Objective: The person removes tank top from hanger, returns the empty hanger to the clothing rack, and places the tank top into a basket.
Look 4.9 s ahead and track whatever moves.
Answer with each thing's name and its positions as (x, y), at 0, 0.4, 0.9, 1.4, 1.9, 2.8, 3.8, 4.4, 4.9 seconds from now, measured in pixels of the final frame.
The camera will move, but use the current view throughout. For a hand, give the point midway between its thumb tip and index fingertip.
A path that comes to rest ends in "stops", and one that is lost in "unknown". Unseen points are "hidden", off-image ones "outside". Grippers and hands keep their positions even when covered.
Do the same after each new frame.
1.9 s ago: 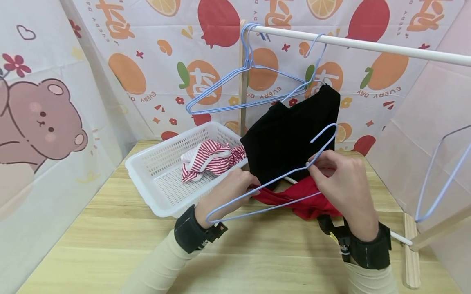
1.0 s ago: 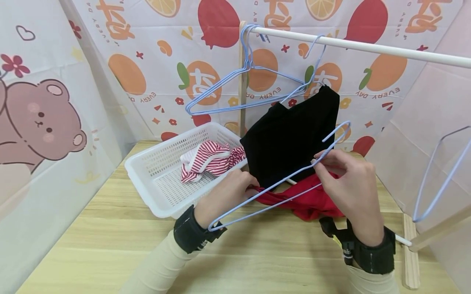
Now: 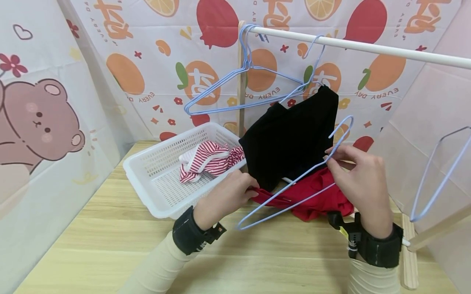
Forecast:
light blue wire hanger: (313, 180) (319, 176) (329, 166) (345, 152) (366, 142) (390, 120) (427, 130) (427, 136) (427, 141)
right hand: (316, 155) (321, 152) (331, 143) (349, 128) (366, 116) (394, 92) (435, 94) unknown

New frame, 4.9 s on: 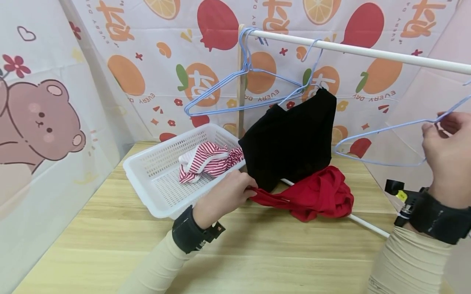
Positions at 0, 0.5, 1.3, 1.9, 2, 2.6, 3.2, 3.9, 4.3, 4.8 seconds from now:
light blue wire hanger: (419, 143) (427, 155) (418, 156) stops
left hand: (246, 194) (246, 194) (246, 194) (247, 196) (247, 196) (243, 198) (205, 196) (185, 200) (174, 203) (171, 207)
right hand: (427, 117) (408, 140) (386, 156) (354, 155) (354, 155) (339, 157) (329, 156) (326, 159) (322, 161) (316, 165)

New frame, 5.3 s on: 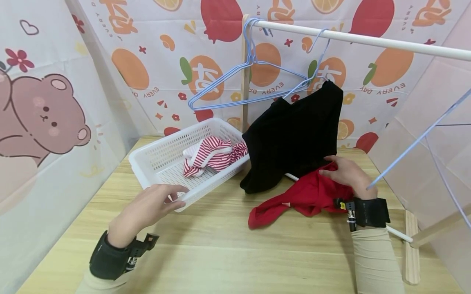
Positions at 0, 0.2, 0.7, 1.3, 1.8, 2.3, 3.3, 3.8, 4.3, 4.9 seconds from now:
red tank top: (313, 193) (313, 193) (312, 193) (310, 196) (310, 195) (307, 191) (304, 185) stops
right hand: (312, 165) (309, 170) (311, 179) (314, 187) (314, 185) (312, 179) (311, 174) stops

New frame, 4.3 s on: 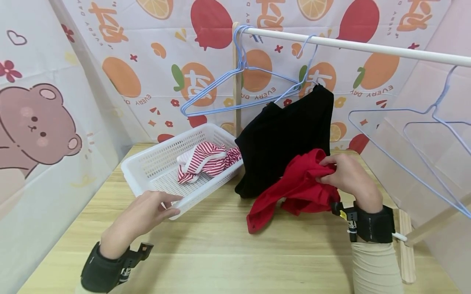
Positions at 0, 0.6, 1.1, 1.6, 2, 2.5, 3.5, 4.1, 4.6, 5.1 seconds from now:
red tank top: (300, 185) (298, 185) (296, 185) (290, 185) (281, 185) (273, 184) (258, 179) (246, 175) (238, 172) (229, 170)
right hand: (306, 175) (303, 176) (302, 177) (294, 178) (285, 177) (277, 177) (261, 171) (248, 166) (239, 164) (230, 162)

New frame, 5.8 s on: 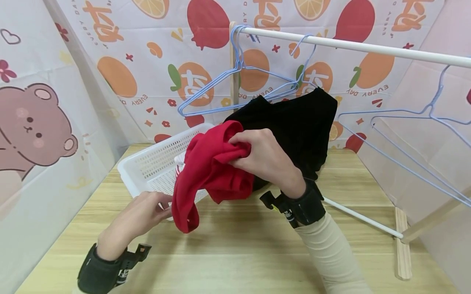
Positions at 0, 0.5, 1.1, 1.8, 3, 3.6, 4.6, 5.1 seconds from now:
red tank top: (212, 164) (204, 162) (197, 159) (189, 153) (186, 144) (185, 139) (181, 127) (176, 132)
right hand: (213, 154) (205, 151) (196, 147) (188, 138) (185, 124) (187, 118) (184, 108) (176, 112)

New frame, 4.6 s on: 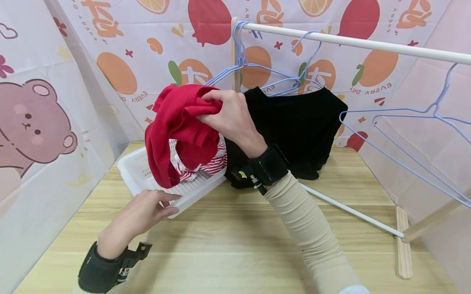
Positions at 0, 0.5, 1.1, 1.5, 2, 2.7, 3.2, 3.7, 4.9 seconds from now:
red tank top: (182, 125) (177, 130) (170, 132) (167, 135) (167, 138) (168, 144) (168, 147) (171, 151) (170, 162)
right hand: (185, 106) (177, 110) (169, 112) (165, 115) (163, 118) (162, 128) (160, 132) (162, 136) (157, 146)

